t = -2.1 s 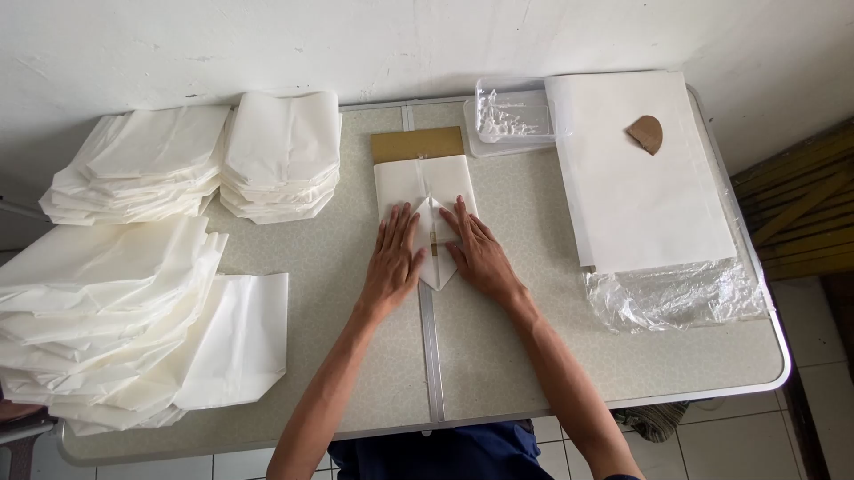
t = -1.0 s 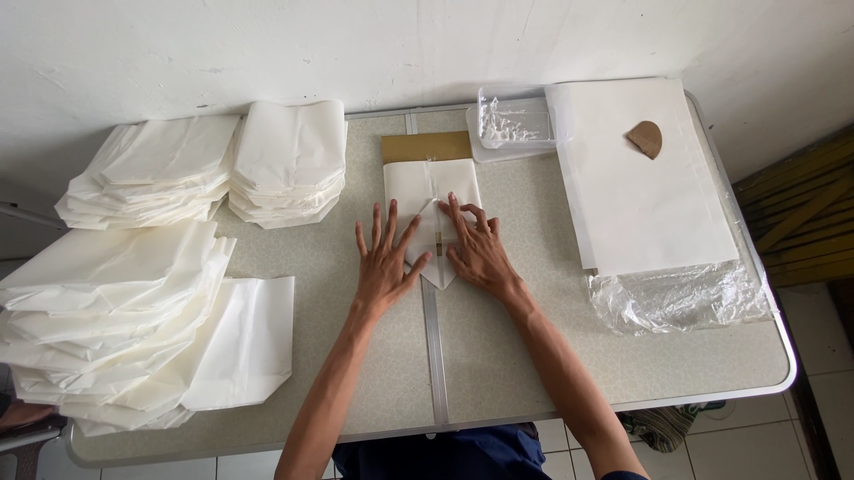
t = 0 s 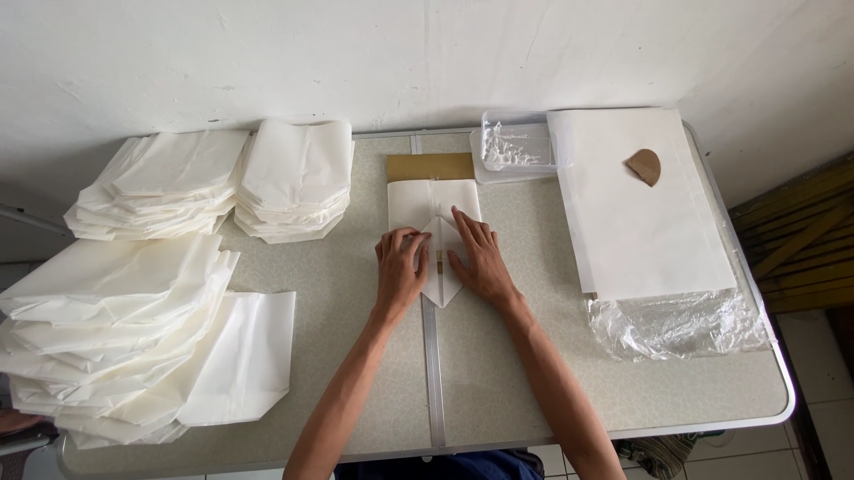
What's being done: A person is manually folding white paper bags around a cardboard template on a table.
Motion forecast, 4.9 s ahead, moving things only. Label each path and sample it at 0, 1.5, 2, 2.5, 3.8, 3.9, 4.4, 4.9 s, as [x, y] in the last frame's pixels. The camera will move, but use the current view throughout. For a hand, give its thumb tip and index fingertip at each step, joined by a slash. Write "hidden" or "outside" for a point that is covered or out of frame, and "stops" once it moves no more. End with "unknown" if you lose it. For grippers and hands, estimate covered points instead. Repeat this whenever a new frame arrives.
left hand: [426, 249]/[431, 238] [424, 248]/[430, 235] [436, 250]/[432, 234] [440, 256]/[431, 231] [444, 257]/[414, 215] stops
right hand: [452, 255]/[455, 207] [477, 172]/[490, 147] [473, 229]/[449, 220] [475, 229]/[451, 220] [466, 237]/[436, 219] [465, 240]/[434, 223] [466, 240]/[432, 218] [471, 248]/[429, 217]

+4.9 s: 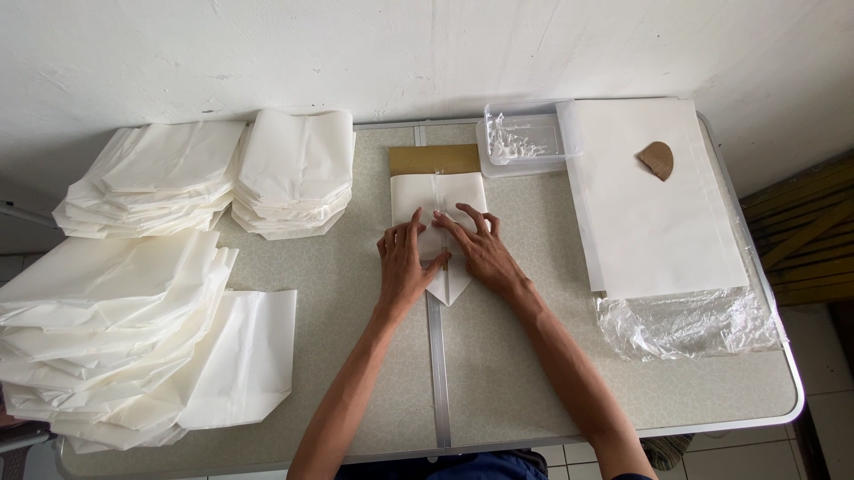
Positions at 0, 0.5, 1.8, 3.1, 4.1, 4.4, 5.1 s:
left hand: [451, 257]/[421, 212] [452, 258]/[421, 212] [436, 245]/[436, 238] [434, 252]/[436, 246] [458, 252]/[442, 195] [437, 237]/[435, 205] [440, 227]/[438, 219]
right hand: [479, 246]/[436, 214] [482, 235]/[450, 202] [466, 250]/[483, 199] [465, 251]/[469, 212] [460, 232]/[484, 194] [462, 231]/[476, 198] [457, 239]/[465, 189]

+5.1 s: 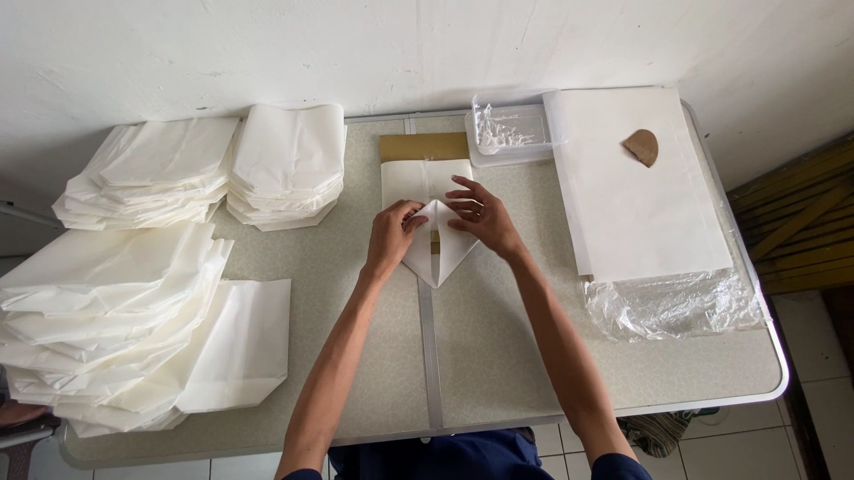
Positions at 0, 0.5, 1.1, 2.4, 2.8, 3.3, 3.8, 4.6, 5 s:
left hand: [429, 215]/[427, 209] [432, 219]/[420, 217] [453, 259]/[427, 226] [472, 250]/[431, 196] [455, 270]/[426, 196] [446, 282]/[425, 210] [404, 243]/[410, 219] [404, 244]/[385, 201] [407, 240]/[397, 212]
right hand: [446, 227]/[453, 179] [445, 223]/[462, 178] [470, 225]/[481, 188] [469, 230]/[487, 185] [470, 229]/[488, 182] [470, 229]/[489, 182] [476, 222]/[493, 181] [410, 269]/[417, 178] [418, 279]/[420, 196]

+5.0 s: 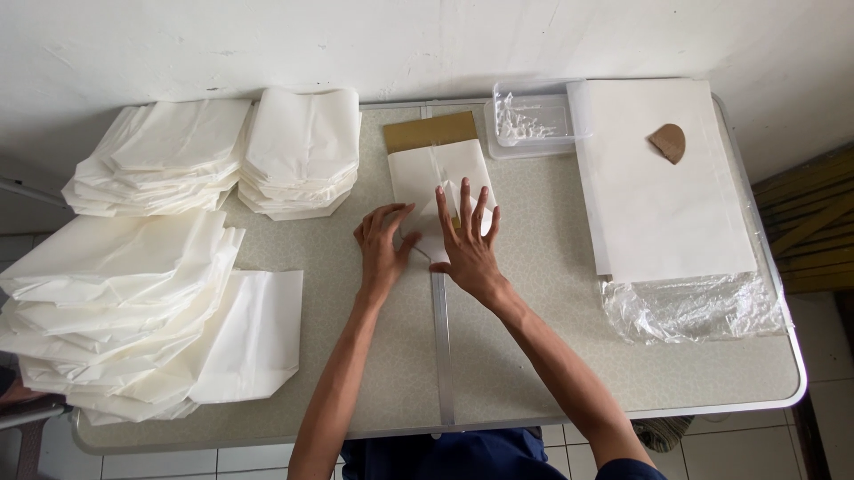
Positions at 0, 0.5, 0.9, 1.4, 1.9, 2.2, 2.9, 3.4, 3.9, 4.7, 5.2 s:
left hand: [422, 233]/[412, 205] [423, 242]/[420, 226] [435, 221]/[435, 212] [434, 228]/[438, 226] [439, 231]/[439, 227] [439, 231]/[435, 202] [434, 226]/[440, 212] [455, 245]/[450, 218] [448, 229]/[446, 230] [437, 221]/[436, 215] [449, 224]/[437, 199]
right hand: [432, 274]/[438, 189] [468, 233]/[478, 183] [468, 219]/[479, 179] [473, 233]/[470, 195] [470, 234]/[481, 182] [471, 233]/[492, 175] [476, 224]/[487, 184] [455, 247]/[466, 188] [456, 241]/[471, 187] [472, 220]/[468, 200] [474, 247]/[453, 262]

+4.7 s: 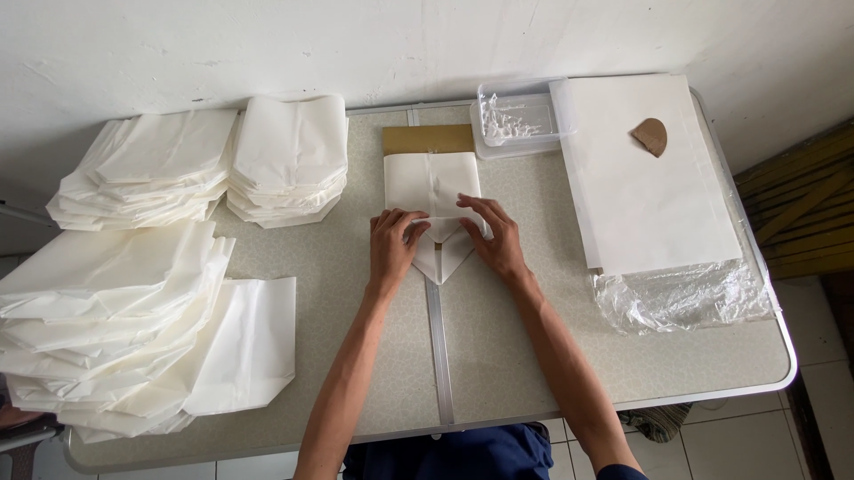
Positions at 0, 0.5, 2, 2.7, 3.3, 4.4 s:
brown cardboard template: [428, 140] [409, 133] stops
left hand: [428, 221]/[427, 215] [440, 224]/[427, 200] [448, 235]/[429, 197] [442, 236]/[432, 197] [441, 236]/[431, 196] [449, 234]/[431, 194]
right hand: [463, 218]/[458, 199] [466, 245]/[445, 261] [471, 250]/[438, 264] [464, 260]/[433, 271] [464, 262]/[442, 277] [482, 242]/[457, 252]

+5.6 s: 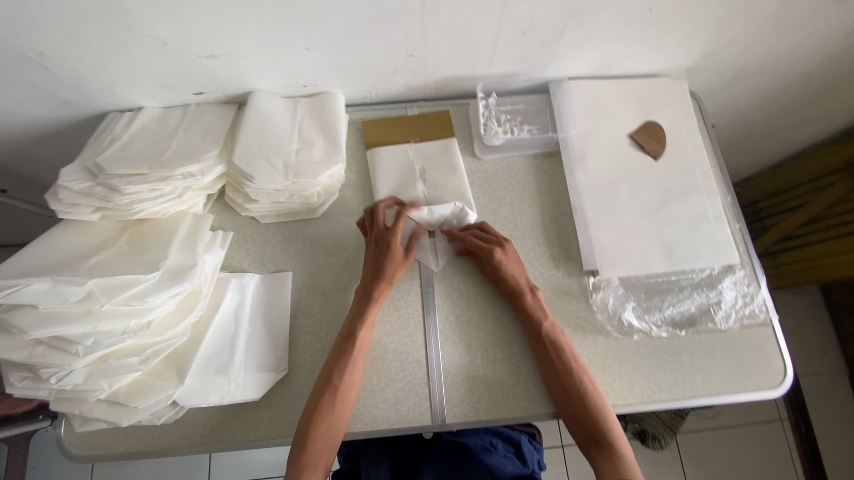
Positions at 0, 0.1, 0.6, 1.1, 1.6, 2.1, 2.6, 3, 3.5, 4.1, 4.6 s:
brown cardboard template: [408, 129] [408, 130] [411, 130] [411, 131] [411, 135] [414, 137] [422, 135] stops
left hand: [424, 225]/[420, 206] [430, 251]/[425, 234] [428, 260]/[420, 255] [434, 257]/[428, 256] [441, 268]/[431, 242] [425, 259]/[430, 258] [431, 241]/[427, 229] [433, 236]/[420, 205] [434, 237]/[414, 215] [433, 240]/[416, 221] [438, 249]/[421, 239]
right hand: [459, 245]/[441, 233] [459, 244]/[443, 234] [459, 242]/[446, 234] [451, 254]/[445, 230] [458, 247]/[448, 225] [454, 248]/[451, 217] [453, 238]/[454, 204] [453, 237]/[458, 202] [445, 231]/[473, 183] [447, 229]/[456, 176] [448, 239]/[450, 201]

